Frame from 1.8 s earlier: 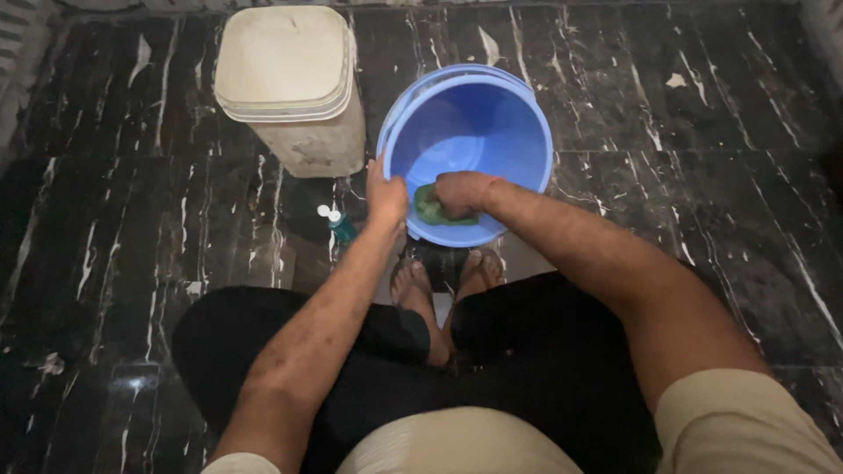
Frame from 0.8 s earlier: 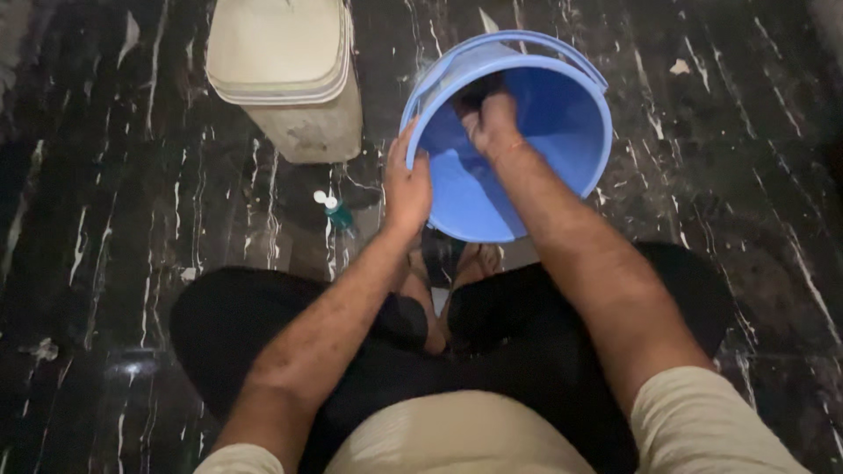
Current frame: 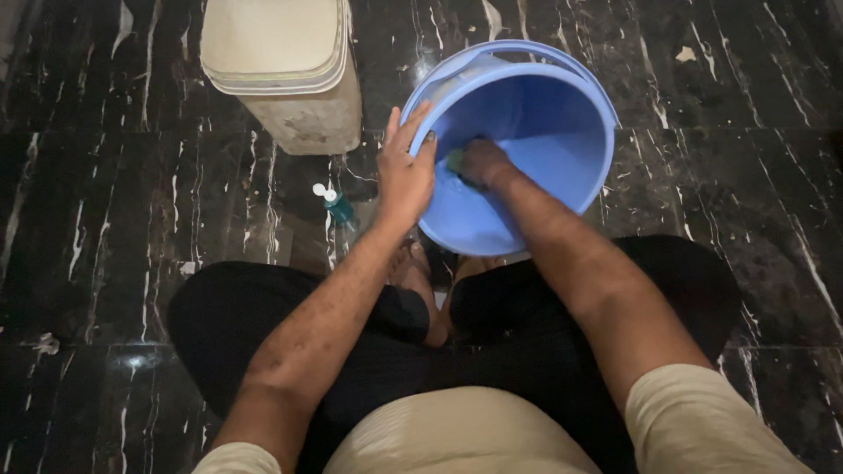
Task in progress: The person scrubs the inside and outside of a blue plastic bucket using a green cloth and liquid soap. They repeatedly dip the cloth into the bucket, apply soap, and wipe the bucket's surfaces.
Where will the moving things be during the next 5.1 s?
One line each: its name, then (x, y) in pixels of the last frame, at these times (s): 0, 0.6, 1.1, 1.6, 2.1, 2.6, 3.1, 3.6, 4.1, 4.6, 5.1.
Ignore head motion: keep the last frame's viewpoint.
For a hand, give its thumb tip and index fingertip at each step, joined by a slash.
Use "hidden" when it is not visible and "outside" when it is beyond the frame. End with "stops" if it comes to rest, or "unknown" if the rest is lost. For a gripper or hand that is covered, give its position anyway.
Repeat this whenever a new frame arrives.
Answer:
blue plastic bucket: (510, 149) (488, 129) (470, 145) (475, 120) (485, 132) (500, 139) (490, 127) (467, 136) (506, 168) (463, 126) (458, 138)
green cloth: (460, 163) (473, 82) (427, 117) (413, 113) (460, 169) (446, 155) (480, 68) (449, 174) (459, 183) (475, 73) (447, 195)
left hand: (430, 138)/(428, 106) (408, 131)/(401, 110) (401, 132)/(394, 111) (399, 123)/(386, 103) (406, 119)/(402, 99) (426, 127)/(418, 97) (409, 117)/(398, 100) (391, 117)/(384, 97) (439, 141)/(434, 115) (391, 125)/(381, 103) (380, 120)/(374, 100)
right hand: (464, 167)/(470, 163) (489, 81)/(479, 72) (438, 109)/(429, 104) (420, 118)/(411, 111) (462, 163)/(468, 153) (436, 186)/(436, 191) (499, 59)/(484, 48) (459, 172)/(459, 168) (465, 187)/(467, 187) (495, 68)/(481, 58) (450, 195)/(446, 185)

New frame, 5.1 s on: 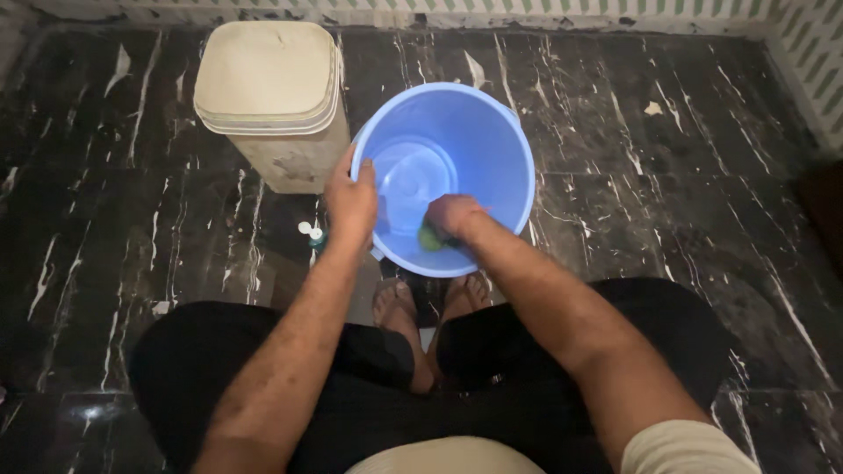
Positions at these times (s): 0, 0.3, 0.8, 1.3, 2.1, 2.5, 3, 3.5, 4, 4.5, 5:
blue plastic bucket: (444, 179) (460, 205) (458, 186) (443, 184) (407, 191) (406, 192) (473, 175) (449, 169) (453, 158) (435, 144) (436, 142)
green cloth: (433, 234) (456, 184) (425, 136) (468, 189) (454, 174) (455, 196) (480, 118) (495, 127) (448, 134) (404, 173) (458, 125)
left hand: (367, 160)/(362, 141) (396, 165)/(394, 146) (392, 171)/(385, 149) (372, 174)/(370, 160) (385, 210)/(363, 180) (429, 248)/(433, 239) (445, 191)/(441, 190) (409, 174)/(408, 173) (397, 170)/(402, 163) (376, 161)/(386, 149) (358, 163)/(382, 149)
right hand: (436, 235)/(432, 225) (462, 191)/(464, 190) (434, 133)/(420, 134) (470, 201)/(476, 190) (466, 188)/(456, 180) (462, 217)/(457, 191) (489, 146)/(502, 98) (499, 145)/(515, 94) (473, 162)/(455, 116) (439, 201)/(406, 173) (476, 174)/(448, 132)

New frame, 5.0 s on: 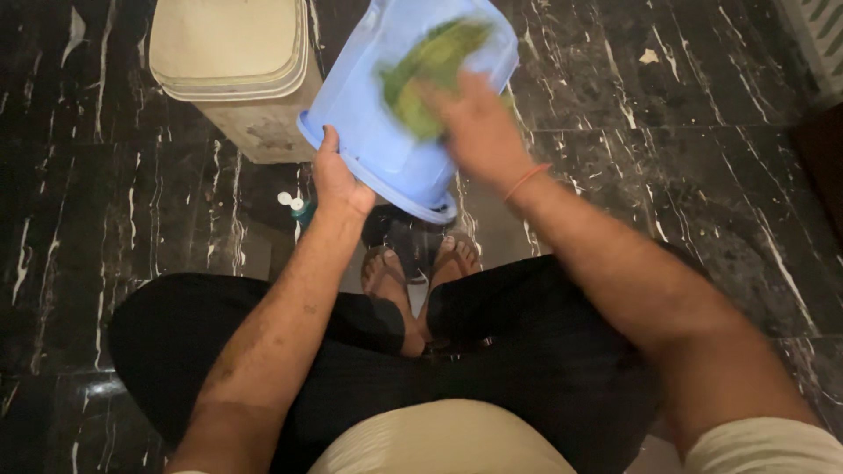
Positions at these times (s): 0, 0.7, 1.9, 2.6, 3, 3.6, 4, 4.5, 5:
blue plastic bucket: (411, 99) (399, 87) (400, 101) (422, 105) (417, 107) (404, 96) (403, 141) (387, 154) (379, 155)
green cloth: (428, 76) (397, 109) (496, 31) (472, 47) (465, 56) (509, 60) (482, 94) (450, 177) (458, 182)
left hand: (328, 125)/(354, 109) (318, 135)/(351, 119) (307, 125)/(331, 118) (405, 148)/(394, 151) (417, 153)/(400, 161) (427, 188)/(413, 184) (419, 209)/(423, 207) (407, 214)/(418, 206) (398, 213)/(401, 192)
right hand: (451, 130)/(417, 84) (438, 134)/(430, 106) (503, 60)/(505, 25) (477, 76)/(482, 34) (475, 87)/(483, 43) (507, 55)/(493, 39) (479, 115)/(489, 89) (445, 178)/(444, 161) (442, 180)/(448, 157)

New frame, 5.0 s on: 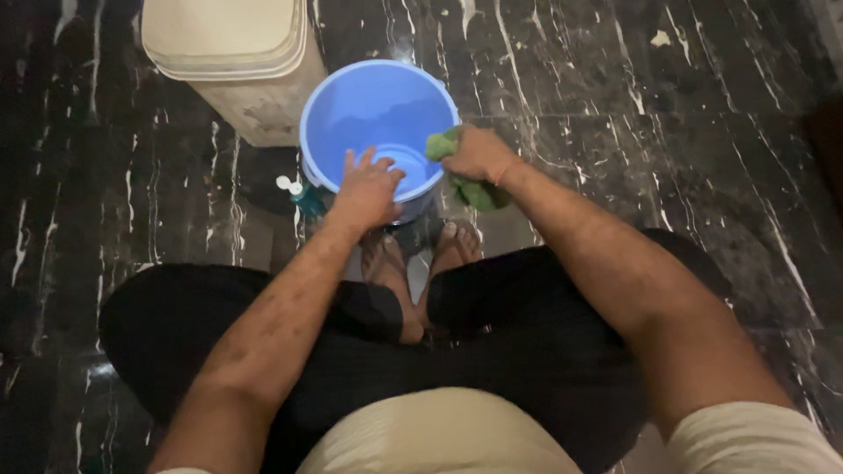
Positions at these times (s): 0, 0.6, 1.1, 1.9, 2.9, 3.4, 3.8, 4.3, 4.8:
blue plastic bucket: (379, 138) (401, 134) (390, 132) (406, 140) (400, 136) (399, 140) (427, 131) (425, 119) (427, 105)
green cloth: (460, 167) (458, 164) (475, 141) (493, 110) (436, 152) (427, 167) (487, 81) (440, 77) (423, 99)
left hand: (398, 198)/(402, 176) (398, 194)/(414, 187) (370, 197)/(385, 182) (435, 223)/(437, 185) (403, 199)/(418, 191) (415, 205)/(416, 197) (427, 172)/(422, 165) (391, 132)/(387, 120) (368, 111)/(368, 104)
right hand: (444, 165)/(450, 141) (445, 162)/(459, 152) (476, 125)/(485, 107) (513, 89)/(508, 65) (442, 174)/(430, 166) (434, 181)/(425, 171) (502, 71)/(508, 36) (457, 119)/(445, 84) (439, 131)/(423, 92)

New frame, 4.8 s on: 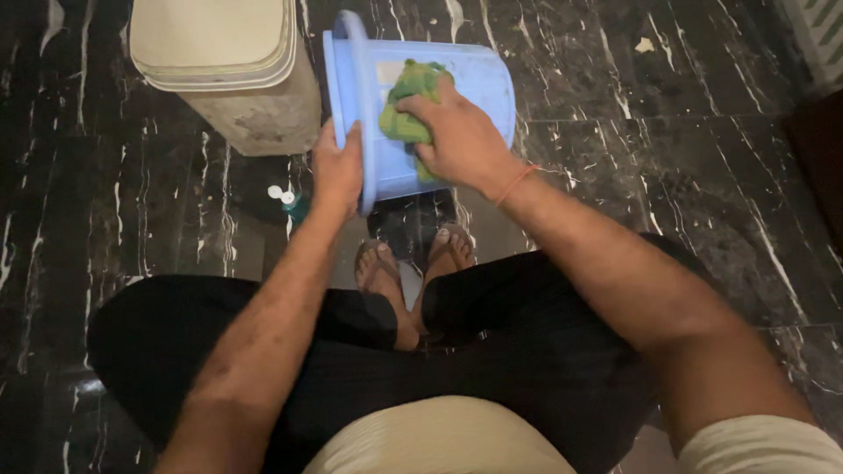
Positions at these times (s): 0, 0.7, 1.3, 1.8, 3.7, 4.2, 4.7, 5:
blue plastic bucket: (416, 113) (431, 118) (447, 126) (435, 119) (373, 98) (395, 95) (368, 90) (381, 92)
green cloth: (412, 108) (468, 69) (509, 78) hidden hidden (528, 66) (506, 102) (488, 78)
left hand: (359, 121)/(358, 113) (372, 131)/(372, 129) (371, 128)/(371, 136) (341, 111)/(355, 113) (287, 114)/(312, 104) (286, 103)/(309, 98) (282, 104)/(300, 100) (320, 104)/(324, 115)
right hand: (429, 139)/(413, 102) (470, 79)/(477, 36) (508, 68)/(509, 40) unknown

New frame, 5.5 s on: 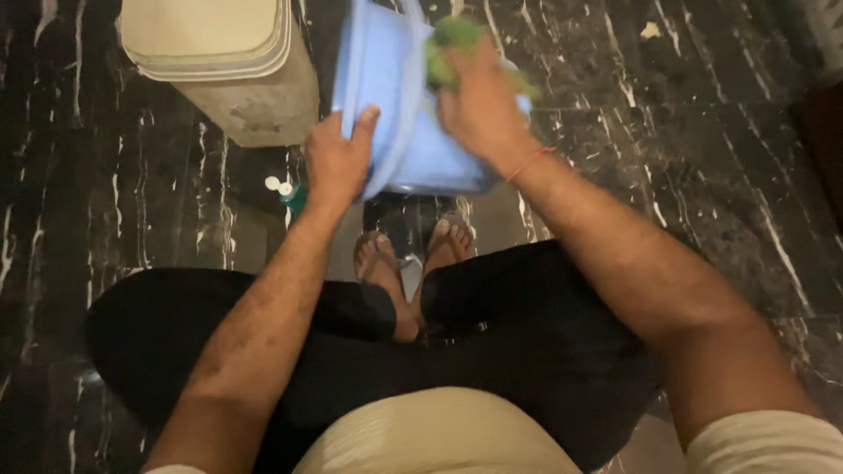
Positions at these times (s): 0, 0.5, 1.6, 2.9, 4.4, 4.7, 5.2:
blue plastic bucket: (421, 103) (423, 111) (448, 126) (405, 80) (386, 102) (382, 120) (408, 119)
green cloth: (454, 50) (496, 50) (509, 52) (388, 100) (462, 32) (400, 93) (504, 38)
left hand: (371, 111)/(359, 122) (402, 145)/(380, 147) (361, 115)/(354, 121) (323, 119)/(340, 105) (402, 133)/(394, 126) (385, 137)/(383, 126) (426, 182)/(432, 172)
right hand: (444, 95)/(445, 56) (488, 37)/(496, 22) (516, 58)/(504, 53) (431, 125)/(401, 88) (469, 79)/(466, 49) (410, 140)/(388, 96) (513, 31)/(503, 14)

